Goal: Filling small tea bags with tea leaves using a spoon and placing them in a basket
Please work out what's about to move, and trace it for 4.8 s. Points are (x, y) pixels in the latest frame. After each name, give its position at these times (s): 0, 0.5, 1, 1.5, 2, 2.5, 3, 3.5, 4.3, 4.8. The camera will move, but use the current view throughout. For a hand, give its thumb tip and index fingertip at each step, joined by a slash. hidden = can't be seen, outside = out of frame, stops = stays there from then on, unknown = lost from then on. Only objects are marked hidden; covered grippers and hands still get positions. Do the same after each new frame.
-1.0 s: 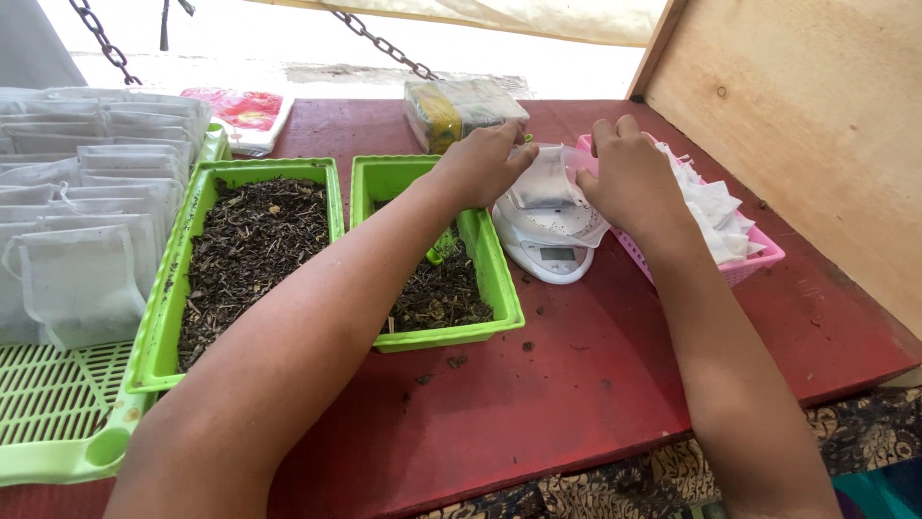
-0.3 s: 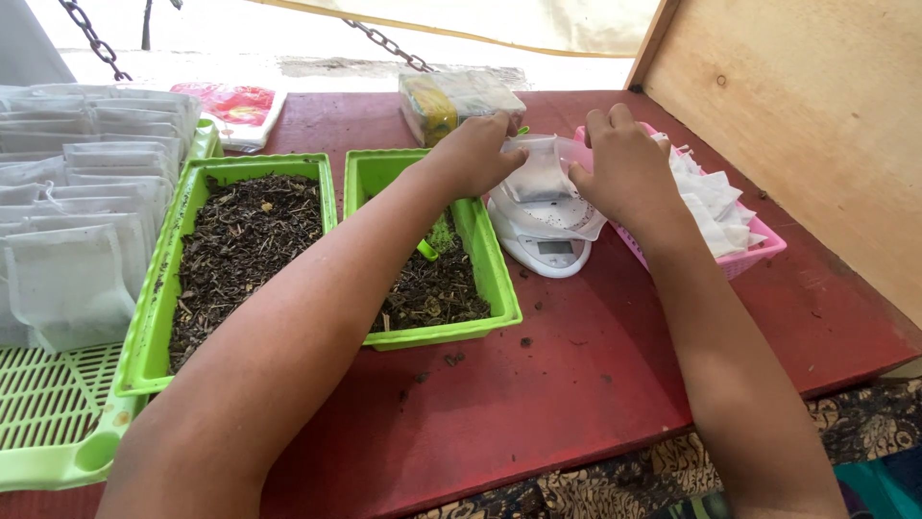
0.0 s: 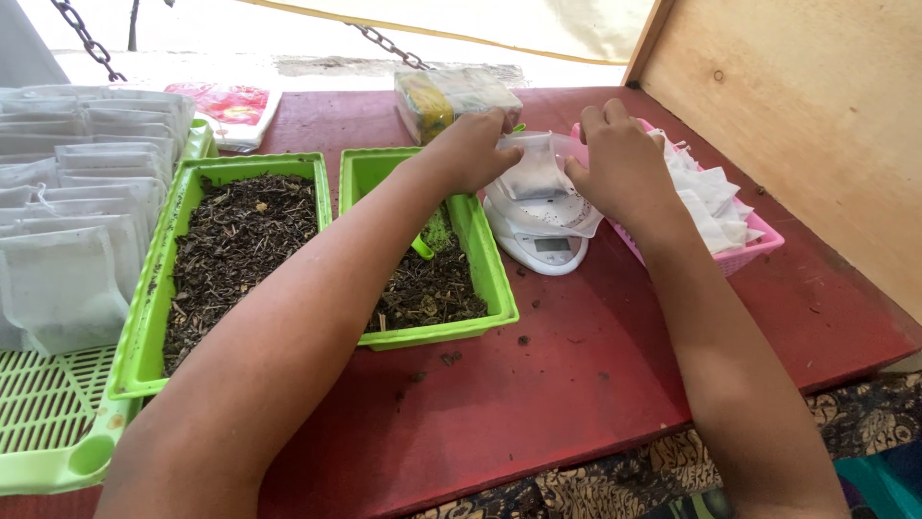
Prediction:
left hand: (522, 149)/(508, 135) (519, 162)/(509, 133) (530, 164)/(515, 133) (531, 168)/(513, 135) (533, 169)/(513, 133) (532, 170)/(512, 130) (539, 166)/(513, 131) stops
right hand: (571, 161)/(586, 148) (574, 155)/(586, 147) (572, 155)/(587, 148) (579, 150)/(585, 150) (579, 149)/(588, 148) (558, 159)/(565, 157) (544, 171)/(547, 170) (547, 173)/(548, 171) (568, 169)/(554, 173) (571, 163)/(553, 156)

